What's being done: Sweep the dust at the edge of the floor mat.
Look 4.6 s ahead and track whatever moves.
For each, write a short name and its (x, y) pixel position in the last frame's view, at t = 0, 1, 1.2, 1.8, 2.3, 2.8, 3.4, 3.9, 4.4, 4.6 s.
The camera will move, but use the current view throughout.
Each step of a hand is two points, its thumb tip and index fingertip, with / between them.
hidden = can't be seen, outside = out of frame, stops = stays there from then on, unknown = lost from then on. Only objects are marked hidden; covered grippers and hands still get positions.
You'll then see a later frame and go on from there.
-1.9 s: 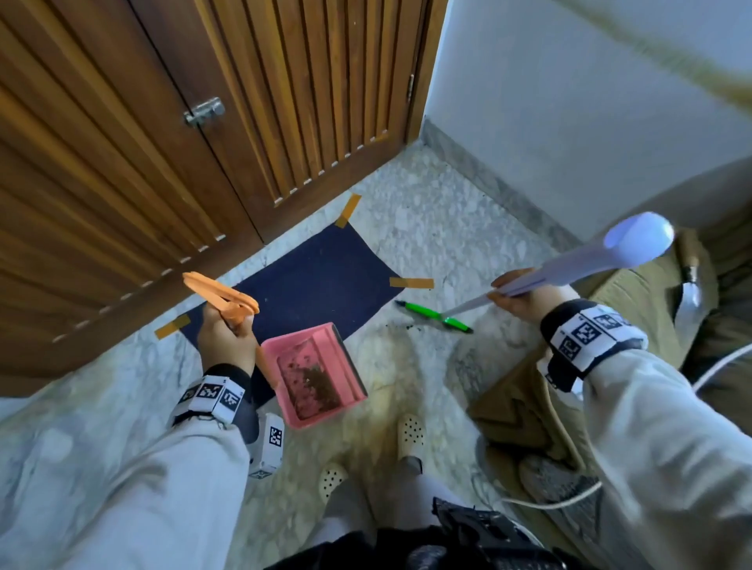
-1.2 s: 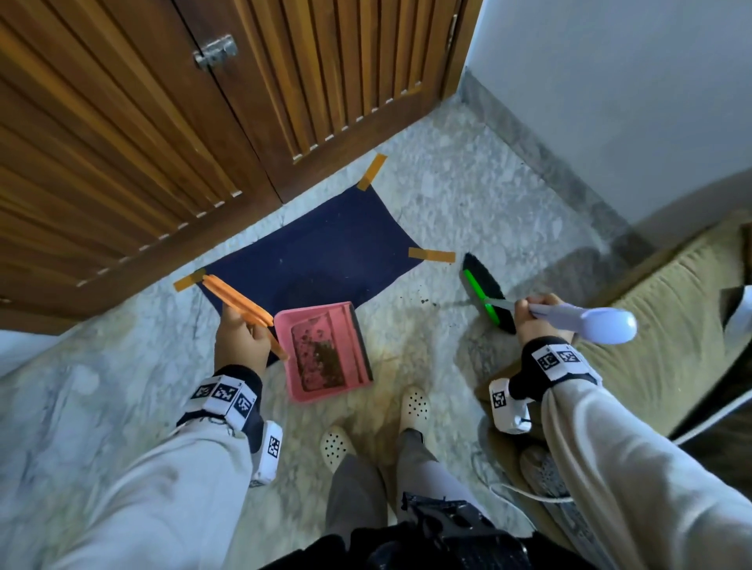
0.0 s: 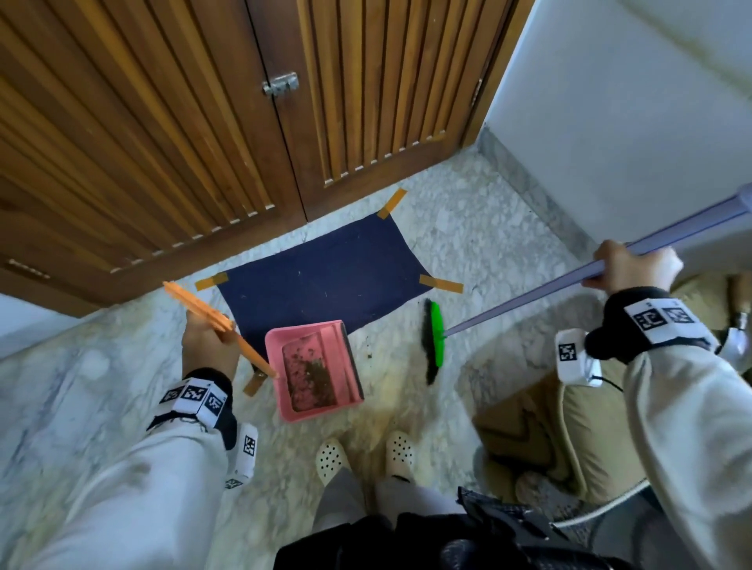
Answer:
pink dustpan with orange handle: (313, 370) (296, 395) (259, 425) (191, 467) (147, 505) (127, 533) outside outside outside outside
green broom with lavender handle: (576, 277) (504, 291) (505, 297) (331, 383) (377, 344) (275, 414) (342, 390) (269, 434) (248, 413) (292, 381)
left hand: (227, 325)/(219, 317) (205, 374)/(197, 363) (156, 397)/(144, 387) (92, 450)/(77, 437) (9, 480)/outside (12, 513)/outside outside outside outside outside
right hand: (598, 251)/(604, 258) (495, 279)/(495, 287) (507, 277)/(510, 283) (300, 386)/(315, 394) (394, 310)/(395, 319) (252, 416)/(256, 426) (348, 366)/(349, 380) (249, 432)/(268, 442) (249, 398)/(245, 411) (292, 360)/(292, 369)

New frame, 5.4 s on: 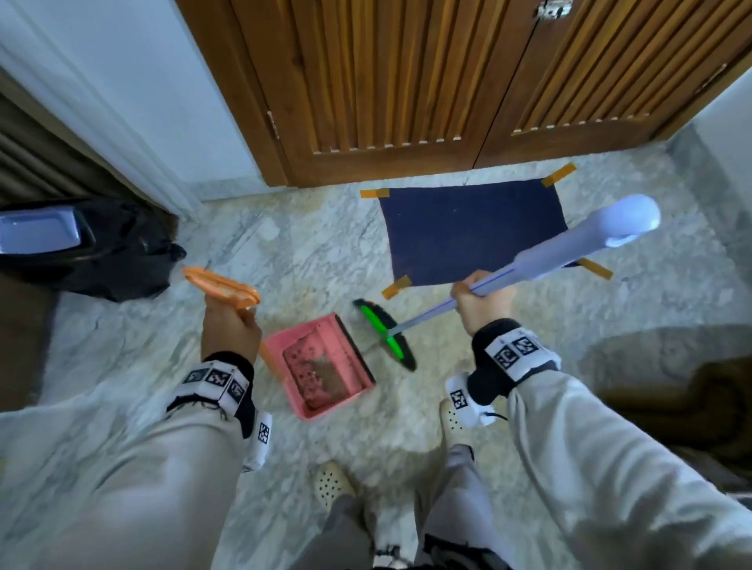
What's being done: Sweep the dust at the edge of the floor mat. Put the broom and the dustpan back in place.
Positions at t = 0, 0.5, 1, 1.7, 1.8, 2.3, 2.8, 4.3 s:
pink dustpan with orange handle: (317, 367) (249, 395) (220, 414) (184, 446) (174, 455) (169, 463) (165, 475) outside
green broom with lavender handle: (482, 288) (503, 286) (396, 340) (397, 283) (385, 281) (317, 352) (344, 313) hidden
left hand: (246, 311)/(228, 296) (167, 338)/(151, 318) (139, 366)/(133, 354) (39, 399)/(11, 385) (32, 407)/(6, 394) (63, 441)/(44, 426) (33, 461)/(15, 446) unknown
right hand: (458, 289)/(468, 297) (512, 264)/(519, 270) (375, 333)/(384, 342) (398, 255)/(410, 263) (379, 257)/(392, 266) (304, 341)/(312, 349) (351, 284)/(357, 294) unknown

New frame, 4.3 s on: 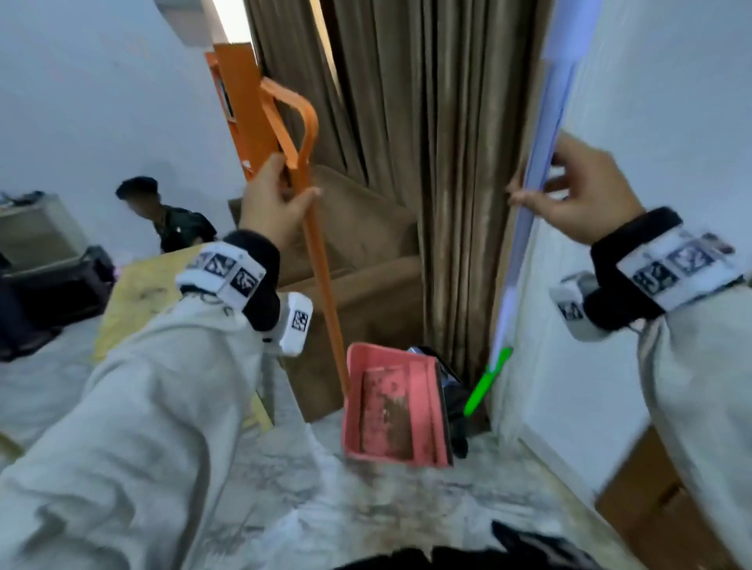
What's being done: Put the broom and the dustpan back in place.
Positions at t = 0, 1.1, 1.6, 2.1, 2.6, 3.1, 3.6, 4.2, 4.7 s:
pink dustpan with orange handle: (394, 408) (478, 307) (485, 311) (484, 310) (486, 315) (486, 320) (489, 314) (489, 315) (486, 308)
green broom with lavender handle: (531, 194) (592, 147) (612, 133) (561, 188) (577, 189) (573, 217) (593, 186) (572, 202) (581, 204)
left hand: (320, 187)/(307, 172) (440, 231)/(434, 219) (461, 233)/(454, 221) (471, 238)/(470, 230) (476, 240)/(470, 230) (475, 247)/(468, 236) (481, 239)/(474, 228) (480, 238)/(469, 228) (497, 229)/(489, 218)
right hand: (508, 195)/(515, 162) (576, 151)/(586, 128) (602, 112)/(624, 86) (543, 200)/(556, 184) (557, 203)/(564, 196) (549, 229)/(555, 220) (569, 198)/(583, 188) (554, 219)/(556, 211) (554, 226)/(565, 213)

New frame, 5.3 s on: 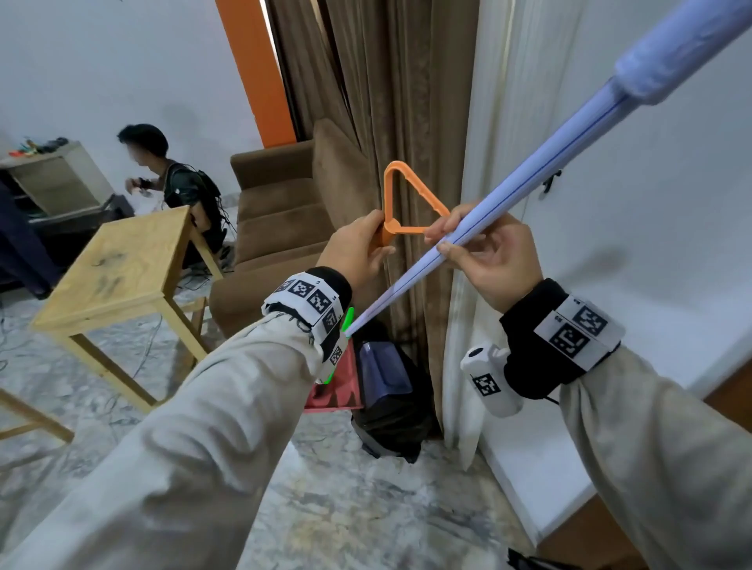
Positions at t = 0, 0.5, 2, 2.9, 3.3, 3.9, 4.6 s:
pink dustpan with orange handle: (337, 380) (345, 385) (349, 375) (294, 313) (337, 396) (326, 363) (243, 484)
green broom with lavender handle: (470, 226) (489, 238) (506, 246) (522, 255) (516, 246) (514, 240) (380, 256)
left hand: (392, 251)/(388, 230) (411, 259)/(407, 239) (410, 288)/(438, 255) (398, 291)/(408, 261) (398, 289)/(409, 259) (363, 278)/(375, 241) (279, 298)/(274, 280)
right hand: (438, 243)/(445, 234) (455, 262)/(459, 253) (463, 273)/(464, 260) (483, 271)/(486, 258) (494, 246)/(511, 233) (483, 254)/(492, 238) (370, 273)/(354, 248)

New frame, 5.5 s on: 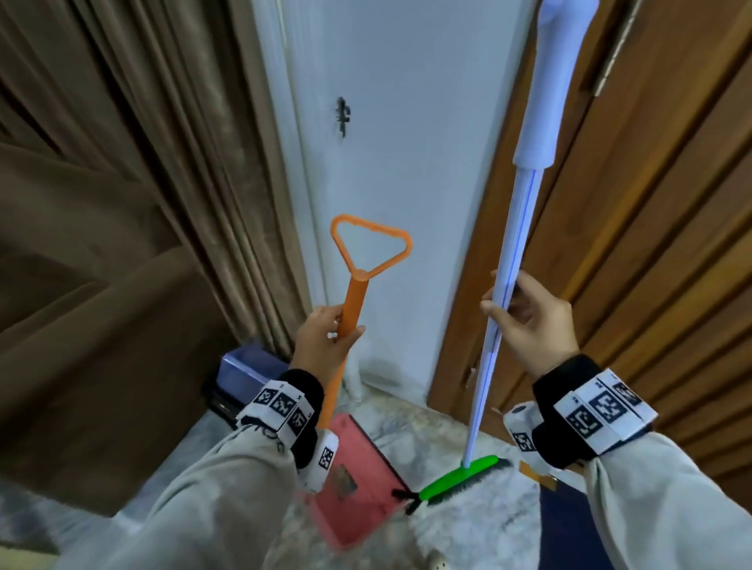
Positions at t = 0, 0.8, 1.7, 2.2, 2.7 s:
pink dustpan with orange handle: (349, 482) (412, 373) (372, 326) (372, 325) (373, 332)
green broom with lavender handle: (503, 288) (475, 294) (430, 293) (441, 298) (439, 300)
left hand: (360, 328)/(355, 324) (397, 302)/(400, 291) (396, 295)/(401, 287) (391, 289)/(393, 280) (388, 290)/(389, 284)
right hand: (481, 300)/(489, 277) (458, 310)/(462, 292) (415, 301)/(418, 294) (428, 302)/(433, 306) (427, 303)/(436, 307)

